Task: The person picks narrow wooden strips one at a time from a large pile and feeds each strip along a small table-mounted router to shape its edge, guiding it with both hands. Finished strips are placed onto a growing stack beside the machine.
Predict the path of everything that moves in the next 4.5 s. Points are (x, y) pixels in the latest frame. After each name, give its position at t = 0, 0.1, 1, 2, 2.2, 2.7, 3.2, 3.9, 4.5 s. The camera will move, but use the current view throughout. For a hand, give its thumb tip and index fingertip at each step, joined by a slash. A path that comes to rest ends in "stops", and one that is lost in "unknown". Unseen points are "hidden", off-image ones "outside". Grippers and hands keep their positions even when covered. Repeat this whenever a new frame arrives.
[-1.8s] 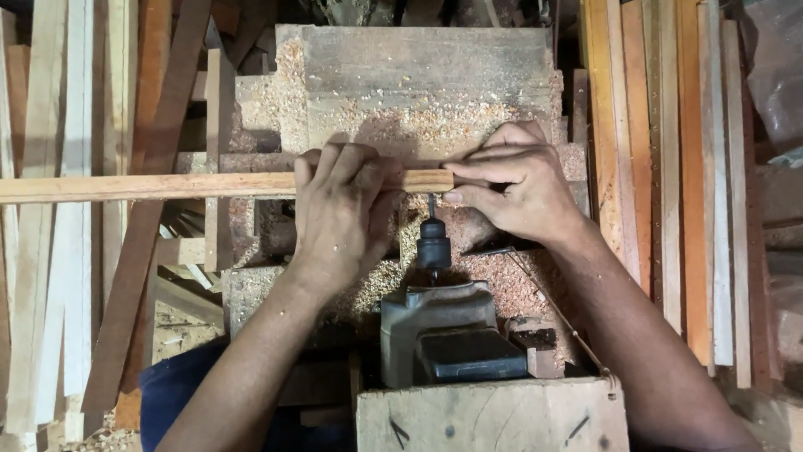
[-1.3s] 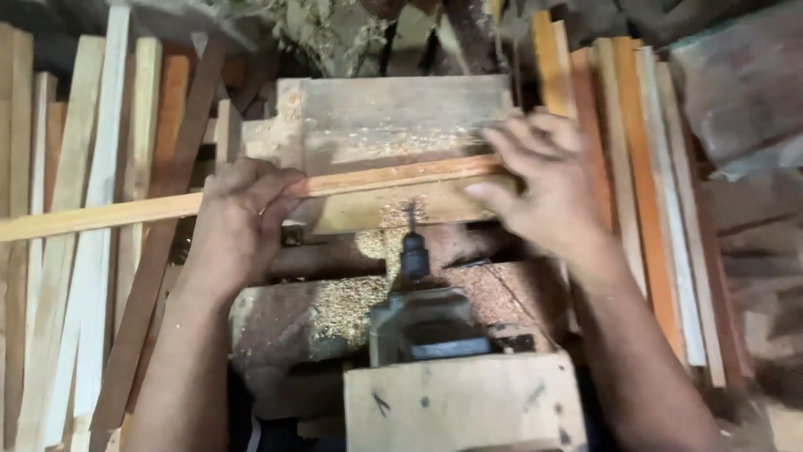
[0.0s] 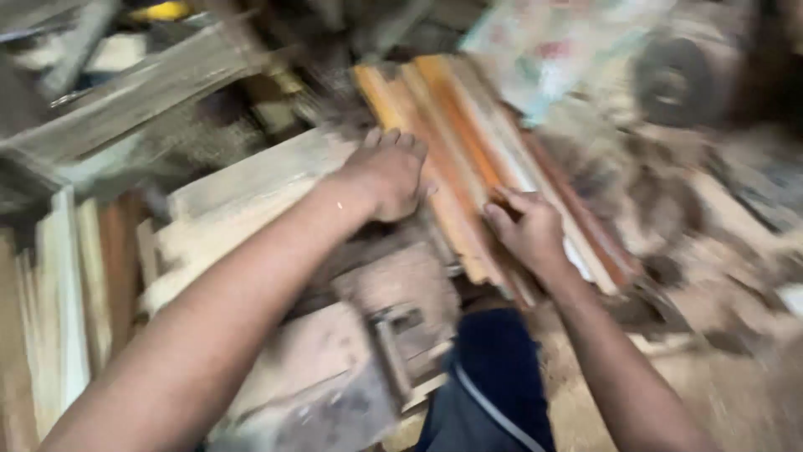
pale peach wooden strip: (483, 182) hidden hidden hidden (441, 174) stops
speckled orange-brown wooden strip: (72, 311) (72, 311) (60, 346) (259, 204) (323, 199) (364, 181) (359, 179) (358, 184) (351, 191)
left hand: (430, 182)/(420, 157) (361, 178)/(346, 153) (99, 444)/(105, 445) (182, 298)/(169, 275) (231, 269)/(227, 249) (263, 254)/(257, 234) (264, 251)/(258, 234) (259, 254)/(252, 235) (259, 260)/(251, 243)
right hand: (489, 211)/(497, 186) (440, 210)/(439, 181) (112, 384)/(83, 372) (260, 237)/(232, 222) (320, 223)/(300, 203) (325, 227)/(311, 205) (321, 224)/(313, 204) (315, 231)/(302, 211) (307, 234)/(296, 214)

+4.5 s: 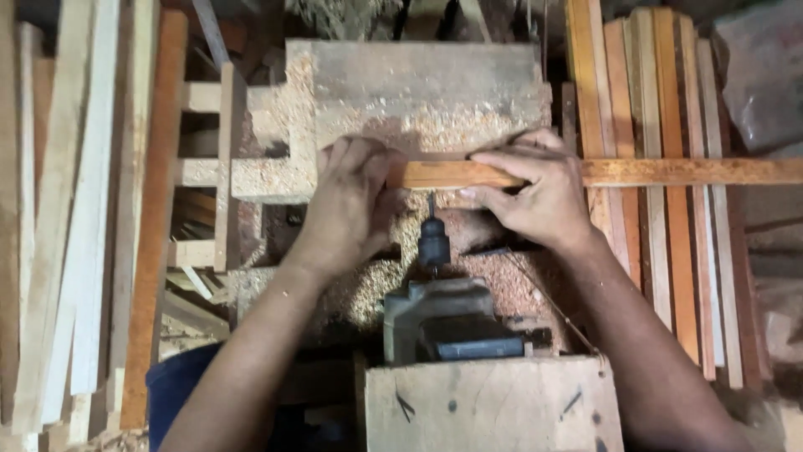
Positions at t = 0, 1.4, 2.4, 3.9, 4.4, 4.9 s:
speckled orange-brown wooden strip: (602, 172) (509, 167) (472, 172) (426, 170) (416, 166) (401, 178)
left hand: (402, 197)/(401, 171) (356, 204)/(366, 176) (399, 193)/(386, 163) (363, 197)/(359, 167) (385, 195)/(393, 159) (393, 194)/(383, 173)
right hand: (469, 188)/(475, 158) (501, 186)/(512, 153) (482, 188)/(494, 160) (483, 186)/(497, 157) (474, 183)/(487, 154) (460, 192)/(471, 164)

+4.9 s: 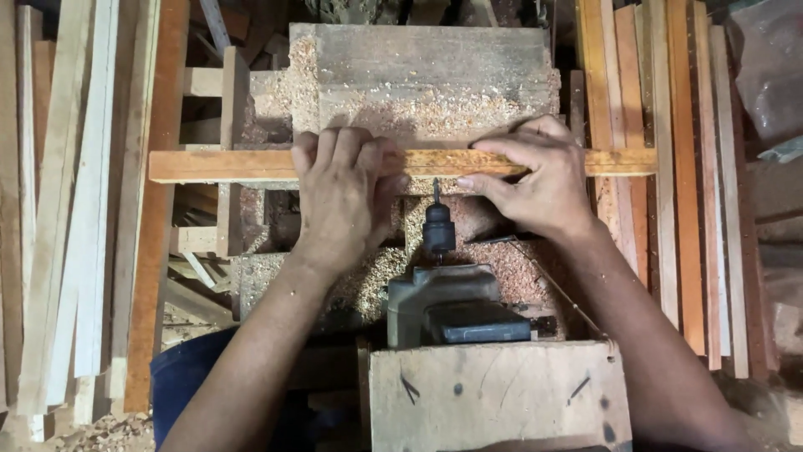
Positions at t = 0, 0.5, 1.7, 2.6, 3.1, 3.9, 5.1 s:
speckled orange-brown wooden strip: (404, 163) (380, 158) (352, 171) (243, 159) (248, 164) (227, 160) (207, 161)
left hand: (396, 179)/(386, 157) (367, 181)/(361, 151) (397, 190)/(389, 163) (405, 174)/(402, 145) (403, 174)/(395, 152) (406, 176)/(399, 146) (405, 176)/(402, 150)
right hand: (465, 178)/(476, 149) (491, 170)/(503, 139) (462, 183)/(476, 151) (467, 171)/(467, 138) (463, 175)/(464, 143) (464, 172)/(467, 141) (456, 173)/(454, 145)

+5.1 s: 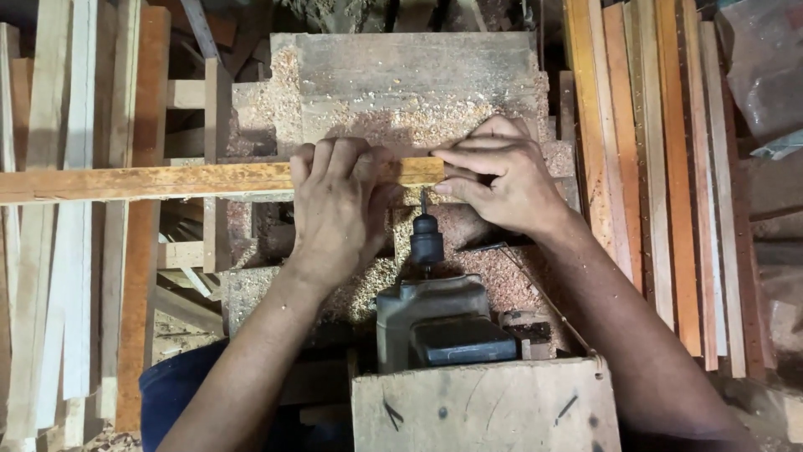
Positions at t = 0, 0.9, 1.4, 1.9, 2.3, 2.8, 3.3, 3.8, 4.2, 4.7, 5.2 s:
speckled orange-brown wooden strip: (188, 181) (307, 113) (649, 158) (720, 185) (692, 191) stops
yellow-orange wooden strip: (143, 217) (143, 217) (143, 217) (143, 217) (143, 217) (153, 215) (128, 203) (348, 138) (548, 157) (631, 158) (634, 169)
left hand: (392, 189)/(387, 163) (434, 175)/(447, 141) (662, 249)/(670, 203) (681, 254)/(687, 201) (243, 190)/(201, 112) (153, 329)/(138, 327) (93, 390)/(61, 363) (116, 264)/(93, 234) (354, 185)/(353, 160) (413, 191)/(417, 166) (412, 197)/(418, 176)
right hand: (445, 184)/(441, 155) (524, 215)/(528, 168) (662, 288)/(680, 268) (687, 255)/(726, 225) (470, 226)/(457, 157) (150, 300)/(115, 265) (74, 348)/(44, 323) (284, 198)/(254, 163) (511, 179)/(502, 146) (492, 184)/(501, 151) (495, 186)/(504, 157)

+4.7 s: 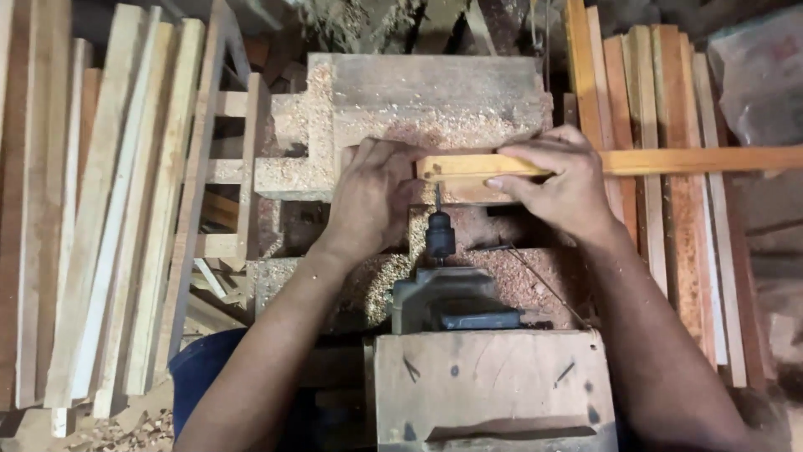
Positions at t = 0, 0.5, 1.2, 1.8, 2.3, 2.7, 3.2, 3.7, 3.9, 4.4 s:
yellow-orange wooden strip: (621, 162) (625, 172) (612, 170) (591, 167) (585, 173) (533, 164) (498, 166) (478, 170) (478, 175) (459, 170)
left hand: (419, 187)/(423, 164) (418, 190)/(424, 171) (415, 189)/(413, 164) (380, 203)/(388, 164) (389, 200)/(389, 178) (340, 204)/(343, 151) (396, 186)/(400, 158) (408, 187)/(399, 155) (404, 189)/(398, 162) (415, 184)/(404, 156)
right hand: (492, 184)/(500, 153) (495, 185)/(503, 158) (477, 184)/(486, 156) (491, 182)/(502, 155) (487, 190)/(499, 164) (530, 181)/(538, 149) (515, 183)/(522, 155) (500, 183)/(510, 157) (497, 184)/(508, 160) (475, 184)/(487, 158)

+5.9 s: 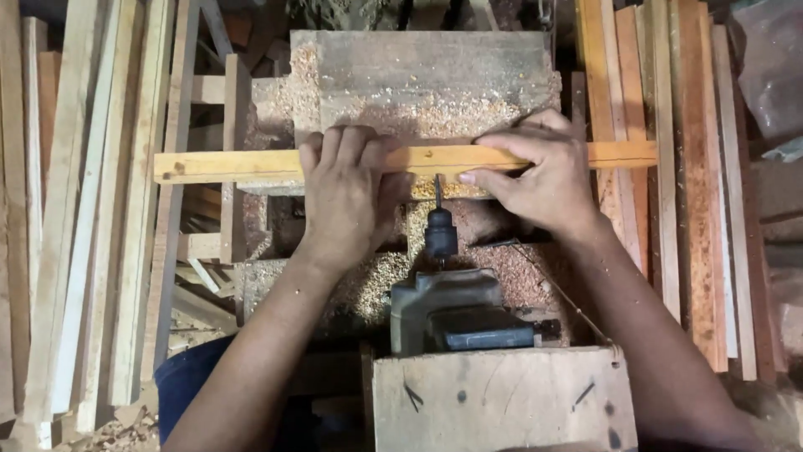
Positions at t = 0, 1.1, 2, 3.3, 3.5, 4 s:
yellow-orange wooden strip: (408, 159) (386, 168) (356, 170) (245, 171) (233, 163) (229, 165)
left hand: (401, 182)/(393, 151) (378, 190)/(369, 161) (396, 191)/(384, 161) (404, 185)/(396, 159) (377, 180)/(377, 152) (401, 183)/(395, 152)

